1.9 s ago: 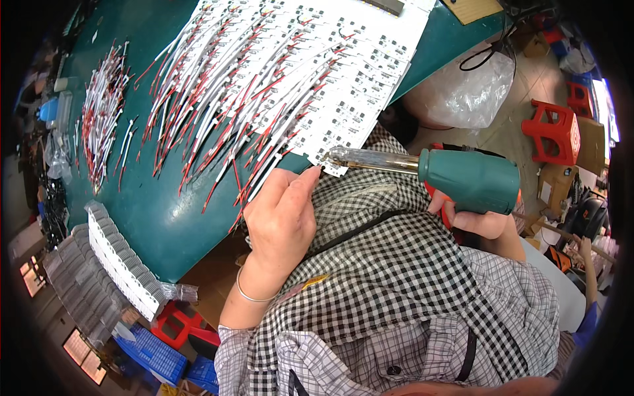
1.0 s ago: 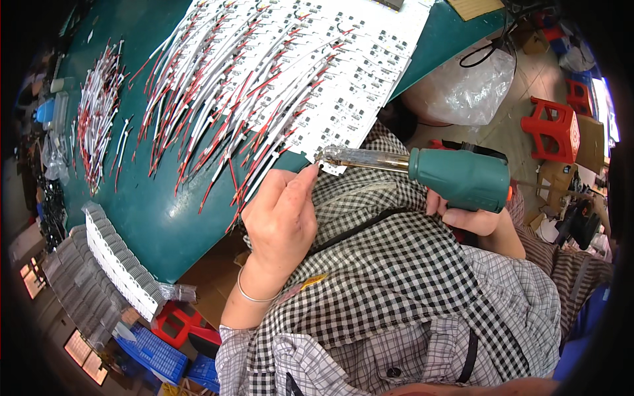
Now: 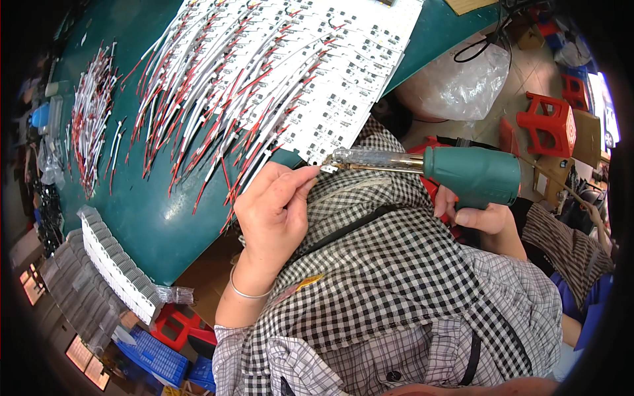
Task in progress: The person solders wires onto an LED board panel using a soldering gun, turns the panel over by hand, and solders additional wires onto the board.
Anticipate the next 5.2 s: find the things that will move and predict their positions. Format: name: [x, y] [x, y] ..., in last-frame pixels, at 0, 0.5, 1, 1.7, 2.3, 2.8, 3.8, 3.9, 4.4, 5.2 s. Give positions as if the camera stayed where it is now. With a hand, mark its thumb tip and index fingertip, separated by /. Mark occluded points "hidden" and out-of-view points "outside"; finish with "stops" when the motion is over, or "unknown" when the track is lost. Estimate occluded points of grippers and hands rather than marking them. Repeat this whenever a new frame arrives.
green soldering gun: [456, 171] [456, 182] [490, 128] [489, 121] [472, 158] [461, 156] [477, 140] [476, 145] [450, 154] [460, 148]
white wire with red lead: [319, 170] [320, 170] [308, 173] [284, 207] stops
white wire with red lead: hidden hidden hidden [120, 129] [313, 148] stops
left hand: [307, 180]/[313, 168] [307, 177]/[314, 168] [297, 192]/[301, 175] [122, 140]/[120, 140] [293, 172]/[310, 154] [302, 164]/[312, 148] [304, 161]/[313, 147] [302, 161]/[311, 148] [304, 160]/[314, 146] [308, 162]/[314, 148]
right hand: [458, 219]/[446, 188] [450, 223]/[440, 195] [494, 191]/[462, 132] [492, 175]/[464, 123] [480, 217]/[449, 163] [472, 210]/[442, 161] [478, 195]/[454, 141] [479, 198]/[455, 148] [451, 204]/[441, 173] [465, 205]/[443, 158]

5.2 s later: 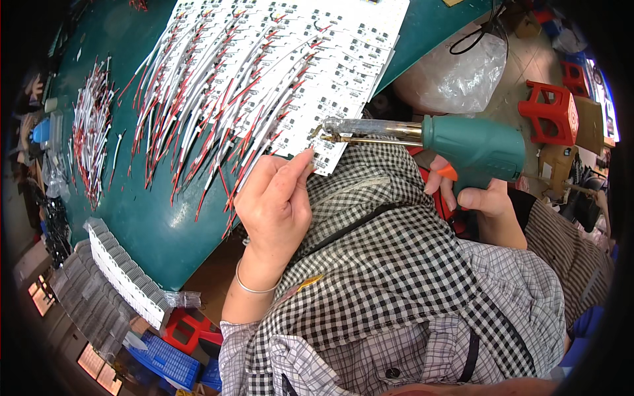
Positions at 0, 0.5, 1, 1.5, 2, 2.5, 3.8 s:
green soldering gun: [457, 144] [467, 144] [460, 164] [478, 147] [503, 98] [522, 84] hidden
white wire with red lead: [311, 149] [316, 156] [319, 155] [320, 154] hidden hidden [295, 192]
left hand: [304, 165]/[309, 151] [301, 165]/[308, 151] [307, 166]/[315, 154] [306, 163]/[315, 151] [304, 182]/[306, 163] [283, 194]/[271, 181] [122, 189]/[118, 184]
right hand: [464, 202]/[440, 154] [471, 203]/[450, 158] [458, 214]/[448, 182] [474, 205]/[454, 160] [498, 143]/[478, 117] [523, 118]/[490, 85] outside

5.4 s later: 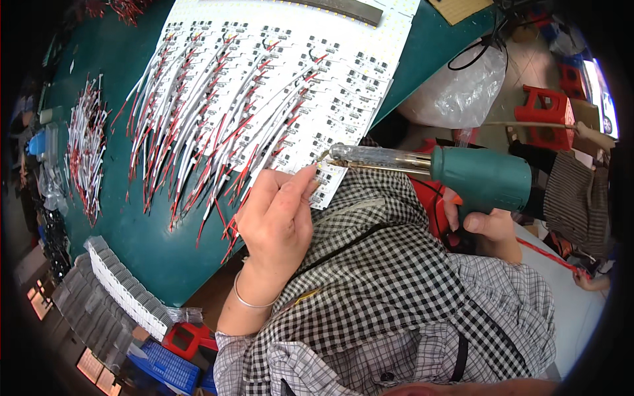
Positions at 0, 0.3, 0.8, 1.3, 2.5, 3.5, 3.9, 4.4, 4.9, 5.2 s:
green soldering gun: [465, 174] [459, 173] [453, 175] [482, 169] [461, 184] [503, 114] [497, 109] [497, 115] [493, 155] [475, 166]
white wire with red lead: [315, 167] [315, 166] [315, 165] [315, 164] [324, 167] [287, 211] [287, 211] [287, 211] hidden hidden
white wire with red lead: hidden hidden hidden hidden hidden hidden [114, 160] [120, 146] [324, 171] [320, 162]
right hand: [468, 226]/[452, 186] [464, 232]/[445, 178] [460, 227]/[439, 179] [485, 229]/[461, 167] [461, 233]/[452, 197] [507, 174]/[472, 124] [501, 171]/[467, 122] [498, 176]/[459, 126] [496, 215]/[473, 158] [480, 221]/[455, 171]

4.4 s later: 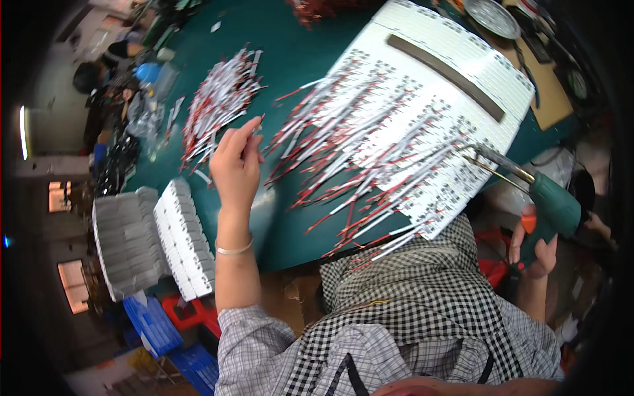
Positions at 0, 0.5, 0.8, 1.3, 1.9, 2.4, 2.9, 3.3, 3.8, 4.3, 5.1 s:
green soldering gun: [550, 199] [541, 229] [528, 236] [521, 237] [514, 239] [537, 236] [525, 244] [518, 247] [544, 224] [546, 207] [543, 225]
white wire with red lead: [260, 121] [428, 211] [424, 204] [422, 199] [423, 200] [425, 203] [429, 203] [429, 204] [427, 203] [402, 221] [402, 221]
white wire with red lead: hidden [259, 167] [259, 167] [259, 167] [259, 167] [259, 167] [259, 167] [259, 167] [259, 167] [239, 146] [425, 179]
left hand: [256, 139]/[259, 127] [405, 219]/[433, 209] [408, 212]/[432, 203] [414, 207]/[428, 198] [416, 207]/[428, 197] [416, 208]/[429, 197] [422, 209]/[434, 200] [421, 210]/[434, 200] [412, 212]/[430, 201] [239, 150]/[235, 151] [393, 190]/[420, 176]
right hand: [541, 242]/[524, 204] [534, 273]/[528, 229] [522, 277]/[513, 237] [512, 278]/[506, 242] [507, 272]/[500, 249] [525, 274]/[519, 234] [514, 280]/[510, 246] [509, 282]/[502, 248] [533, 265]/[523, 220] [534, 252]/[521, 212] [532, 267]/[527, 220]

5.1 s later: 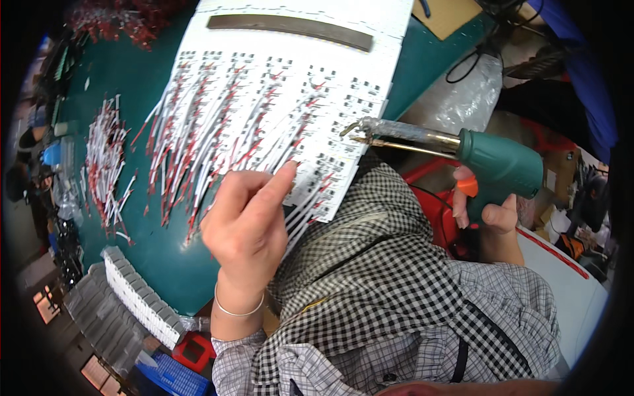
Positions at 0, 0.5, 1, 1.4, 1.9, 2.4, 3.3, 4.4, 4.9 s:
green soldering gun: [487, 158] [477, 173] [475, 172] [474, 172] [471, 170] [467, 169] [495, 169] [499, 153] [498, 131]
white wire with red lead: [295, 163] [335, 156] [332, 153] [334, 155] [332, 155] [332, 156] [333, 159] [340, 161] [319, 192]
left hand: [266, 189]/[283, 165] [312, 178]/[328, 159] [312, 177]/[328, 158] [312, 178]/[328, 158] [311, 179]/[326, 157] [316, 175]/[327, 155] [319, 175]/[330, 157] [320, 178]/[329, 164] [135, 182]/[129, 178]
right hand: [488, 214]/[464, 157] [478, 229]/[456, 182] [476, 222]/[449, 181] [476, 223]/[447, 179] [473, 221]/[446, 178] [469, 217]/[448, 183] [489, 222]/[469, 175] [494, 208]/[469, 157] [497, 189]/[467, 144]

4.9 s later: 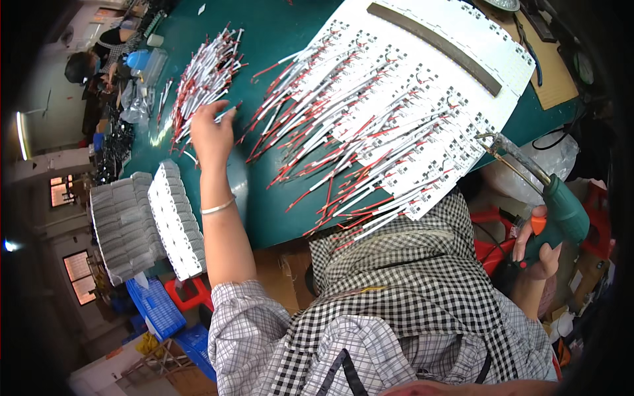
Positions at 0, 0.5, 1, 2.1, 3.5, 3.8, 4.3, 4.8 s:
green soldering gun: [562, 202] [557, 213] [550, 226] [534, 214] [531, 233] [545, 231] [565, 208] [563, 198]
white wire with red lead: [226, 112] [312, 85] [453, 151] [443, 155] [442, 163] [441, 164] [417, 181] [414, 189]
left hand: [232, 111]/[227, 105] [296, 93]/[298, 89] [417, 167]/[446, 154] [427, 164]/[443, 157] [428, 173]/[450, 159] [429, 174]/[450, 160] [393, 199]/[408, 176] [223, 118]/[217, 115]
right hand: [545, 249]/[535, 204] [541, 256]/[531, 208] [534, 271]/[534, 222] [521, 262]/[524, 217] [514, 266]/[517, 228] [519, 270]/[524, 230] [547, 254]/[539, 210] [547, 244]/[538, 201]

